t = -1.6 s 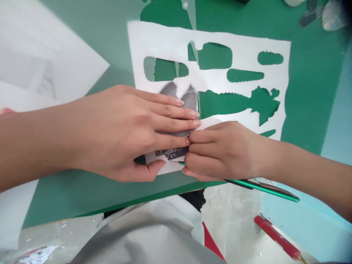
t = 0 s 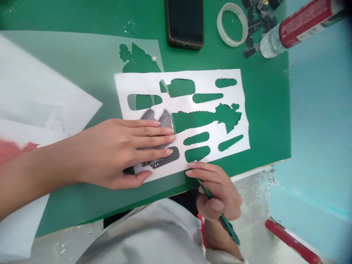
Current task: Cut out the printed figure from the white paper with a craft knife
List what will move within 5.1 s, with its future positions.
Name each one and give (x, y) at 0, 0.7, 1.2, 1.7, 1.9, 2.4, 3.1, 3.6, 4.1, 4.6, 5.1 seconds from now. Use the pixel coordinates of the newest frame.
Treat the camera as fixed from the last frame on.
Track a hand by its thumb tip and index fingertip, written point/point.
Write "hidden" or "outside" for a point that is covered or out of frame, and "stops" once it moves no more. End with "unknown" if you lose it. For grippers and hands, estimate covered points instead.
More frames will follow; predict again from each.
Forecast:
green craft knife: (218, 211) (178, 212) (207, 181) (205, 181) (206, 178) (206, 173) (208, 171) (226, 211) (198, 215) (197, 213) (199, 212)
left hand: (152, 169)/(172, 153) (154, 173)/(174, 151) (153, 177)/(169, 147) (154, 173)/(169, 148) (154, 174)/(169, 149) (155, 175)/(168, 149) (155, 177)/(168, 149) (153, 173)/(174, 149) (151, 168)/(177, 147) (152, 166)/(183, 124) (151, 164)/(174, 155)
right hand: (212, 205)/(195, 193) (180, 221)/(179, 210) (164, 179)/(181, 172) (165, 179)/(180, 171) (165, 180)/(179, 169) (169, 178)/(178, 165) (172, 176)/(181, 164) (211, 211)/(200, 194) (190, 216)/(177, 193) (190, 210)/(178, 195) (191, 210)/(178, 194)

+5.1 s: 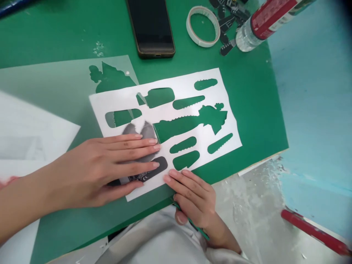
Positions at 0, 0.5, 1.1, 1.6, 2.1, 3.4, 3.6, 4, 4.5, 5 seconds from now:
green craft knife: (192, 222) (192, 223) (189, 242) (181, 234) (163, 242) (161, 234) (161, 233) (157, 232) (156, 231) (159, 230)
left hand: (138, 178)/(160, 166) (139, 185)/(157, 167) (140, 189)/(156, 166) (140, 192)/(157, 166) (140, 193)/(156, 166) (140, 191)/(157, 165) (140, 190)/(157, 164) (140, 192)/(157, 165) stops
right hand: (180, 223)/(172, 203) (180, 220)/(172, 204) (179, 223)/(169, 212) (156, 191)/(162, 216) (150, 191)/(149, 214) (149, 190)/(147, 207) (150, 189)/(147, 207) (148, 189)/(147, 208) (147, 190)/(148, 205) (149, 189)/(150, 206)

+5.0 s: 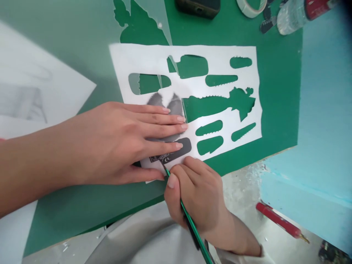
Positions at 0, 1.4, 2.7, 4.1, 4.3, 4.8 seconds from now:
green craft knife: (187, 216) (213, 213) (213, 200) (219, 188) (219, 188) (217, 218)
left hand: (169, 173)/(183, 147) (166, 171)/(183, 146) (164, 172)/(181, 146) (166, 171)/(177, 147) (166, 171)/(176, 147) (165, 171)/(179, 148)
right hand: (173, 172)/(171, 191) (172, 171)/(180, 181) (172, 171)/(188, 174) (175, 172)/(189, 166) (175, 172)/(189, 166) (173, 174)/(185, 181)

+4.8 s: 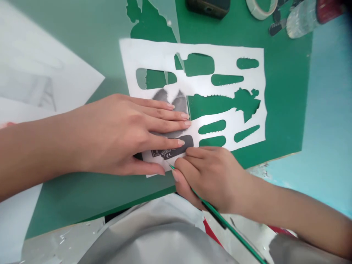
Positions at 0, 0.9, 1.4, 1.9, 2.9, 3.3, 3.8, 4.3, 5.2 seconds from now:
green craft knife: (217, 215) (187, 219) (266, 240) (198, 184) (209, 196) (265, 226) (302, 183) (228, 147) (209, 151)
left hand: (166, 166)/(182, 145) (166, 165)/(183, 144) (165, 168)/(184, 144) (163, 170)/(186, 145) (159, 170)/(188, 148) (161, 170)/(187, 146) (161, 171)/(185, 147) stops
right hand: (174, 169)/(186, 178) (175, 172)/(172, 191) (254, 207)/(237, 195) (195, 186)/(199, 184) (206, 194)/(200, 193) (233, 203)/(224, 196) unknown

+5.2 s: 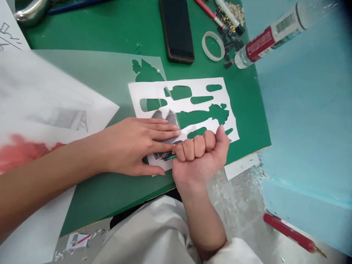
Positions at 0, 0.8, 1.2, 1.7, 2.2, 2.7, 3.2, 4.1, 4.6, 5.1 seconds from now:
green craft knife: (195, 150) (196, 152) (195, 152) (228, 176) (228, 170) (200, 157) (195, 155) (196, 153) (195, 153) (199, 155)
left hand: (164, 170)/(178, 148) (165, 170)/(180, 142) (166, 171)/(179, 143) (164, 168)/(190, 135) (161, 169)/(178, 150) (164, 173)/(177, 147) (167, 172)/(179, 144) (169, 175)/(180, 143) stops
right hand: (221, 124)/(207, 153) (216, 127)/(205, 156) (215, 128)/(204, 155) (286, 150)/(250, 177) (275, 138)/(245, 170) (231, 129)/(213, 162) (219, 128)/(205, 159) (217, 128)/(205, 158) (216, 127)/(205, 158) (219, 125)/(206, 159)

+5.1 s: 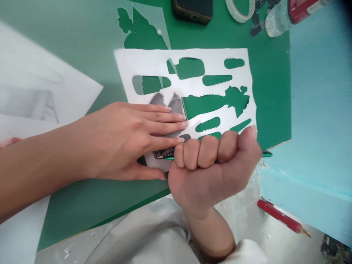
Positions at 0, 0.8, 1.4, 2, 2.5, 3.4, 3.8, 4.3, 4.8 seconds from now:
green craft knife: (213, 156) (208, 151) (208, 151) (207, 150) (208, 150) (208, 151) (207, 149) (206, 147) (221, 161)
right hand: (248, 115)/(222, 162) (243, 110)/(221, 157) (239, 115)/(220, 157) (239, 115)/(222, 157) (240, 116)/(221, 157) (262, 100)/(220, 156) (236, 110)/(219, 154) (244, 107)/(224, 150) (202, 181)/(194, 174)

